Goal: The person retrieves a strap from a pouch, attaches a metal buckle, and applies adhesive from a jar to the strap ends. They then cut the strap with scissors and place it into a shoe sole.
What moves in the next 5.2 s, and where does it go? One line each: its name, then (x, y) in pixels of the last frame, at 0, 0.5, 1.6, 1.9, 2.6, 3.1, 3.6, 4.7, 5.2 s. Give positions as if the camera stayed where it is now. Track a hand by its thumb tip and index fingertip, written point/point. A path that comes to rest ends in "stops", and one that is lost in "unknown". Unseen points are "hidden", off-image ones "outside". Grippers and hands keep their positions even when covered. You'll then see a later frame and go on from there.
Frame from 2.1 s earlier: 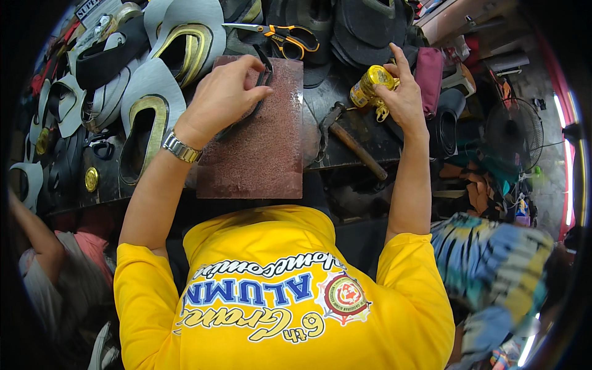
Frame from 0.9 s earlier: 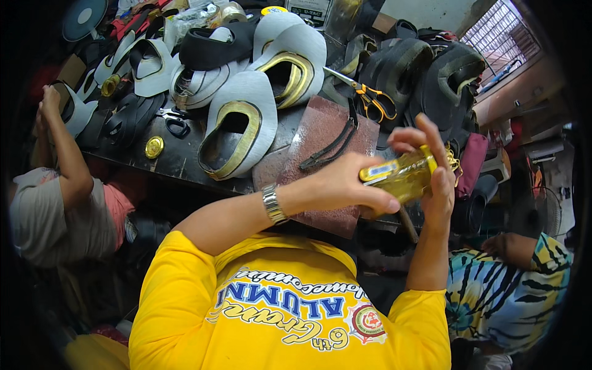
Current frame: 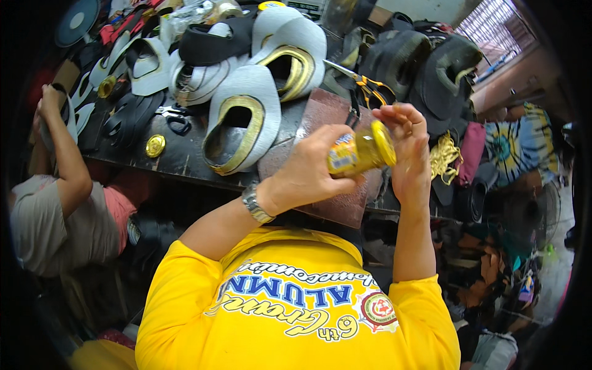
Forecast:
glass adhesive jar with yellow lid: (359, 151) (348, 142) (413, 218) (422, 250) hidden hidden hidden hidden hidden
left hand: (353, 181)/(350, 135) (354, 177)/(345, 133) (384, 211)/(429, 194) (399, 244)/(441, 234) (433, 213)/(444, 207) (418, 214)/(425, 196) (405, 217)/(424, 194) (413, 217)/(422, 196) (434, 224)/(442, 212)
right hand: (427, 133)/(396, 105) (376, 157)/(380, 128) (423, 248)/(432, 190) (422, 268)/(434, 232) (370, 225)/(374, 224) (339, 208)/(339, 210) (335, 215)/(335, 219) (328, 210)/(328, 221) (371, 216)/(370, 215)

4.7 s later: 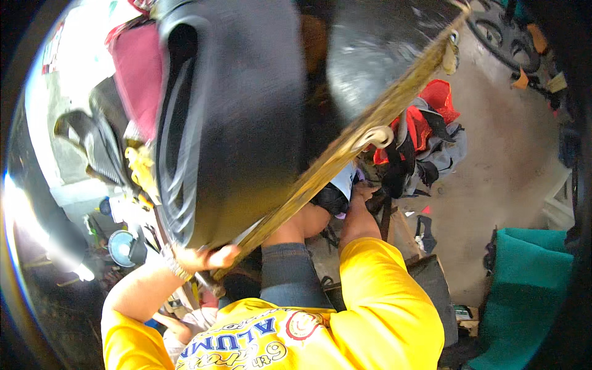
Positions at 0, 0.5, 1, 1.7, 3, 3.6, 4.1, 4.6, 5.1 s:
black strap with metal buckle: (165, 249) (165, 249) (165, 249) (165, 249) (142, 279) (147, 277) (159, 261) (165, 256) (165, 260)
reddish-brown rectangular board: (176, 243) (176, 243) (176, 243) (176, 243) (190, 256) (183, 291) (277, 368) (385, 243) (405, 229)
hammer with wooden handle: (208, 281) (208, 281) (208, 281) (174, 246) (186, 235) stops
left hand: (243, 256)/(236, 208) (287, 237)/(274, 200) (203, 314)/(204, 309) (194, 306)/(193, 303) (150, 286)/(146, 276) (156, 283)/(151, 275) (166, 268)/(161, 258) (174, 267)/(170, 257) (173, 279)/(170, 271)
right hand: (362, 181)/(377, 187) (387, 160)/(392, 152) (283, 289)/(272, 283) (201, 259)/(177, 240) (198, 295)/(203, 276) outside/(210, 354) outside (392, 206)/(398, 205) (388, 162)/(391, 165)

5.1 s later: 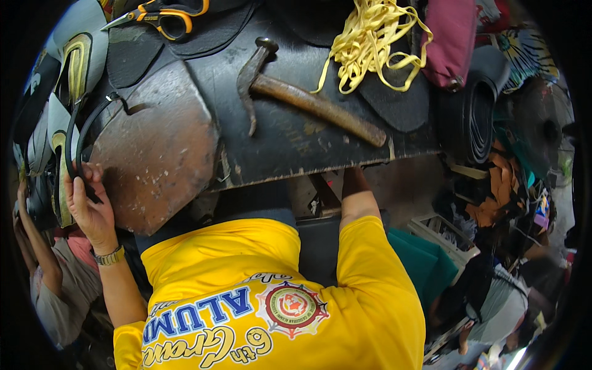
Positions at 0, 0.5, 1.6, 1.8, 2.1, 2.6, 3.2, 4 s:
black strap with metal buckle: (78, 139) (87, 138) (89, 138) (89, 138) (86, 139) (87, 138) (55, 200) (52, 139)
left hand: (78, 183)/(78, 164) (85, 185)/(85, 165) (88, 178)/(89, 159) (89, 177)/(90, 158) (87, 178)/(89, 158) (88, 175)/(87, 153) (69, 216)/(57, 197) (63, 168)/(58, 147)
right hand: (336, 137)/(333, 139) (333, 134)/(330, 137) (333, 138)/(329, 140) (335, 138)/(331, 142) (335, 142)/(331, 146) (335, 142)/(332, 146) (219, 192)/(213, 156) (159, 209)/(133, 175)

